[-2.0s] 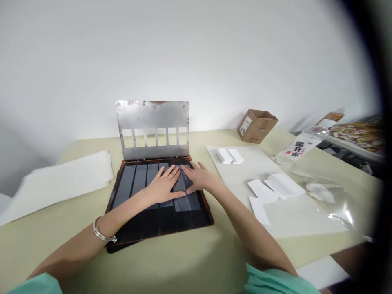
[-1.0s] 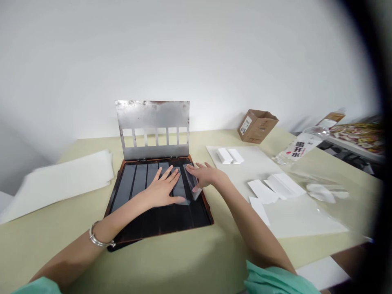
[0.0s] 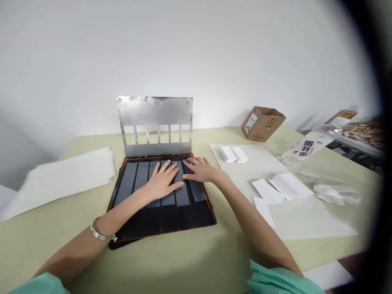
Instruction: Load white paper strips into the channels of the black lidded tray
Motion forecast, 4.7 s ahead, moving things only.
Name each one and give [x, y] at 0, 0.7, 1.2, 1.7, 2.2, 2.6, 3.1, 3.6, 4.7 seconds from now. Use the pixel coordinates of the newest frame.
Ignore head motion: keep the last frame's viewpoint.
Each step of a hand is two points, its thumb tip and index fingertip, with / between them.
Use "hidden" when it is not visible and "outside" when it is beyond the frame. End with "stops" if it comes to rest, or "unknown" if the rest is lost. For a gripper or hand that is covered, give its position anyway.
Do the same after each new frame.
black tray with hinged metal lid: [162, 198] [162, 198] [162, 198] [162, 198] [159, 196] [160, 203] [160, 219] [160, 235] [152, 240]
translucent film strip: [195, 183] [194, 183] [198, 205] stops
translucent film strip: [179, 183] [182, 197] [183, 208] stops
right hand: [187, 176]/[185, 165] [187, 176]/[185, 165] [186, 175]/[184, 163] [195, 196]/[191, 175] [208, 220]/[207, 186] [212, 225]/[207, 201] unknown

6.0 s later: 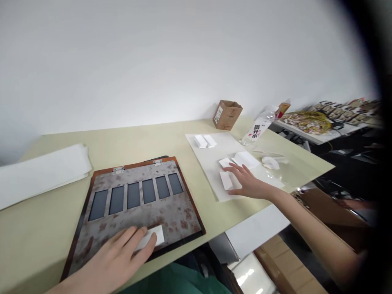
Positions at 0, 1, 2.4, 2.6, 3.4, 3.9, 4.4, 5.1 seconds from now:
white paper strip: [227, 181] [134, 201] [100, 206] stops
white paper strip: [227, 164] [227, 164] [227, 164] [227, 164] [227, 164] [227, 164] [228, 168] [117, 199]
left hand: [136, 244]/[153, 237] [150, 262]/[158, 240] [150, 261]/[158, 239] [151, 261]/[158, 239] [151, 263]/[158, 241] [156, 270]/[158, 239] [155, 268]/[158, 239] [154, 265]/[158, 240]
right hand: [228, 191]/[223, 172] [138, 215]/[133, 197] [98, 218]/[101, 205] [96, 220]/[97, 207] [144, 183]/[141, 174] [235, 173]/[229, 161] [230, 171]/[225, 164] [129, 215]/[126, 199]

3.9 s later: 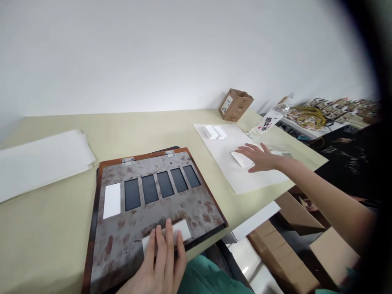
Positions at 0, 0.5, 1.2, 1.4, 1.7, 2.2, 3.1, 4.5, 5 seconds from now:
white paper strip: [241, 159] [240, 159] [136, 196] [127, 195] [129, 196] [130, 197] [130, 196] stops
left hand: [180, 264]/[182, 235] [180, 263]/[182, 235] [180, 261]/[181, 236] [180, 256]/[180, 235] [181, 256]/[181, 235] [181, 257]/[181, 235] [180, 255]/[180, 235] [181, 261]/[181, 235] [182, 261]/[182, 234]
right hand: [243, 164]/[237, 152] [239, 163]/[233, 155] [148, 211]/[142, 194] [139, 210]/[133, 194] [138, 210]/[133, 195] [137, 211]/[132, 194] [137, 212]/[128, 199] [239, 161]/[233, 148] [241, 161]/[235, 152]

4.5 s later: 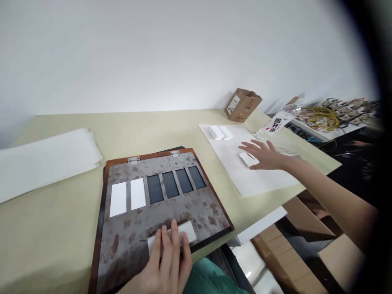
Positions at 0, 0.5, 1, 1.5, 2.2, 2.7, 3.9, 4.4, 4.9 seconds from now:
white paper strip: [248, 159] [248, 159] [232, 159] [153, 191] stops
white paper strip: hidden hidden hidden [234, 163] [234, 163] [234, 163] [239, 163] [214, 172] [171, 187]
right hand: [246, 163]/[239, 149] [248, 163]/[241, 154] [226, 169]/[220, 150] [159, 209]/[149, 182] [159, 205]/[149, 182] [165, 206]/[154, 183] [238, 164]/[234, 156] unknown

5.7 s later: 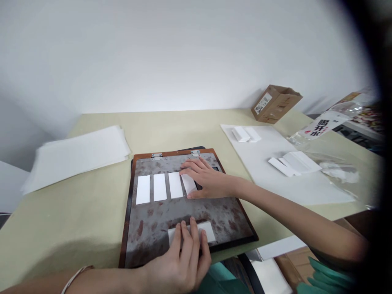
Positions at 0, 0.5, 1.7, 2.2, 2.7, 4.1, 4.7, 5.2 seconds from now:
white paper strip: [280, 167] [280, 167] [277, 164] [278, 165] hidden [255, 168] [255, 166] [206, 180]
right hand: [188, 198]/[182, 176] [190, 193]/[184, 176] [277, 164]/[277, 160] [280, 164]/[280, 160] unknown

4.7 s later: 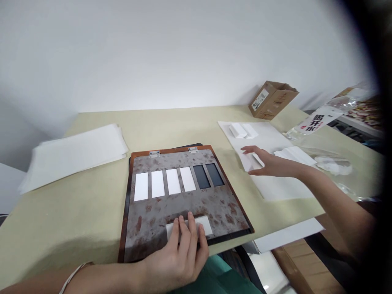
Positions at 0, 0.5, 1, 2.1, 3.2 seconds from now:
white paper strip: [251, 161] [203, 175] stops
right hand: [248, 169]/[241, 153] [209, 189]/[195, 163] [205, 189]/[195, 164] [207, 186]/[197, 164] [206, 186]/[197, 166]

